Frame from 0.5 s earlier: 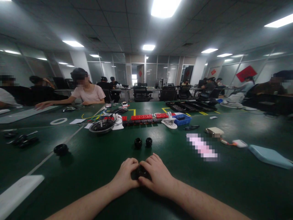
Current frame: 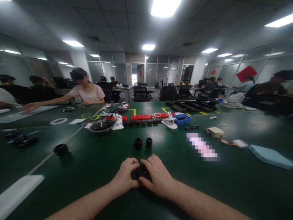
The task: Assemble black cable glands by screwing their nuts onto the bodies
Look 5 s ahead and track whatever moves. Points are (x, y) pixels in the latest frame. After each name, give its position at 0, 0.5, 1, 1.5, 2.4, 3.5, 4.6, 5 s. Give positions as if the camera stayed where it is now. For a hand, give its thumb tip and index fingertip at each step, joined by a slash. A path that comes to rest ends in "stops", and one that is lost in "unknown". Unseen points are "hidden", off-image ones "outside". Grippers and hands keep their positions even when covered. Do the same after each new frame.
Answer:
left hand: (143, 181)/(142, 172) (143, 181)/(142, 173) (142, 181)/(141, 173) (144, 181)/(142, 172) (142, 182)/(139, 168) (141, 174)/(138, 168) (140, 177)/(139, 169) (143, 178)/(141, 171)
right hand: (141, 179)/(140, 164) (141, 179)/(141, 168) (141, 179)/(139, 166) (141, 179)/(140, 167) (133, 192)/(132, 170) (136, 189)/(134, 172) (138, 177)/(140, 158) (138, 179)/(140, 164)

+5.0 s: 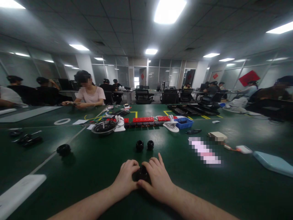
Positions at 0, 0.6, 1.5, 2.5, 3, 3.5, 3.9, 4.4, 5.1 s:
right hand: (139, 182)/(141, 167) (140, 181)/(141, 168) (141, 180)/(142, 167) (142, 180)/(142, 168) (142, 180)/(141, 165) (143, 181)/(139, 160) (135, 187)/(134, 162) (132, 199)/(130, 176) (139, 188)/(135, 167)

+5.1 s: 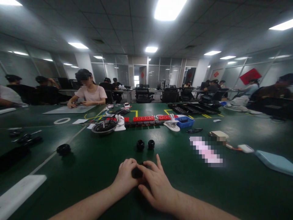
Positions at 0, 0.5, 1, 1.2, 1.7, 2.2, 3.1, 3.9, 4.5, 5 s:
black cable gland with nut: (137, 173) (139, 171) (140, 172) (140, 173) (141, 174) (141, 174) (139, 179) (140, 170) stops
right hand: (141, 189)/(137, 167) (144, 178)/(141, 162) (141, 178)/(142, 161) (140, 180)/(142, 164) (142, 179)/(142, 164) (142, 179)/(141, 160) (135, 196)/(132, 177) (146, 182)/(142, 160) (143, 180)/(143, 161) (140, 182)/(143, 163)

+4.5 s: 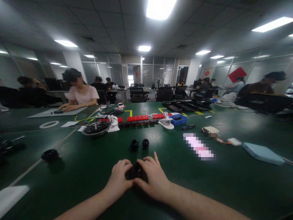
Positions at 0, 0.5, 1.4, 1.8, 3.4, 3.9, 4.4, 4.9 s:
left hand: (136, 178)/(135, 171) (137, 178)/(136, 171) (135, 179)/(137, 173) (135, 179)/(136, 173) (199, 135)/(194, 123) (139, 165)/(140, 158) (138, 182)/(140, 171) (138, 181)/(139, 173)

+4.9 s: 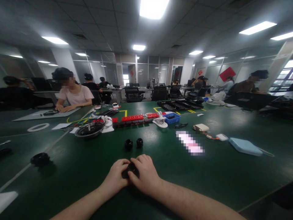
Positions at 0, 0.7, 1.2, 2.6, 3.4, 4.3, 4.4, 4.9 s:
black cable gland with nut: (130, 171) (129, 172) (127, 178) (130, 168) stops
left hand: (131, 179)/(133, 171) (130, 176)/(134, 167) (132, 175)/(132, 164) (130, 174)/(131, 164) (130, 175)/(133, 166) stops
right hand: (130, 173)/(130, 161) (125, 178)/(125, 162) (121, 191)/(121, 174) (130, 175)/(132, 160) (130, 175)/(132, 162) (131, 174)/(132, 162) (131, 174)/(132, 162) (131, 174)/(130, 158)

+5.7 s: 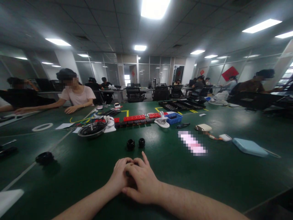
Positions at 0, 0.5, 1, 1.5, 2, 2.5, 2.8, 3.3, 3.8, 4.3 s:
black cable gland with nut: (130, 174) (130, 171) (130, 169) (132, 168) (133, 169) (133, 169) (133, 169) (133, 169) (133, 170) (133, 172)
right hand: (124, 193)/(125, 174) (126, 190)/(126, 172) (131, 181)/(129, 165) (133, 174)/(135, 159) (133, 173)/(135, 162) (133, 174)/(134, 161) (133, 173)/(135, 163) (133, 173)/(135, 162) (133, 174)/(132, 157) (126, 185)/(128, 161)

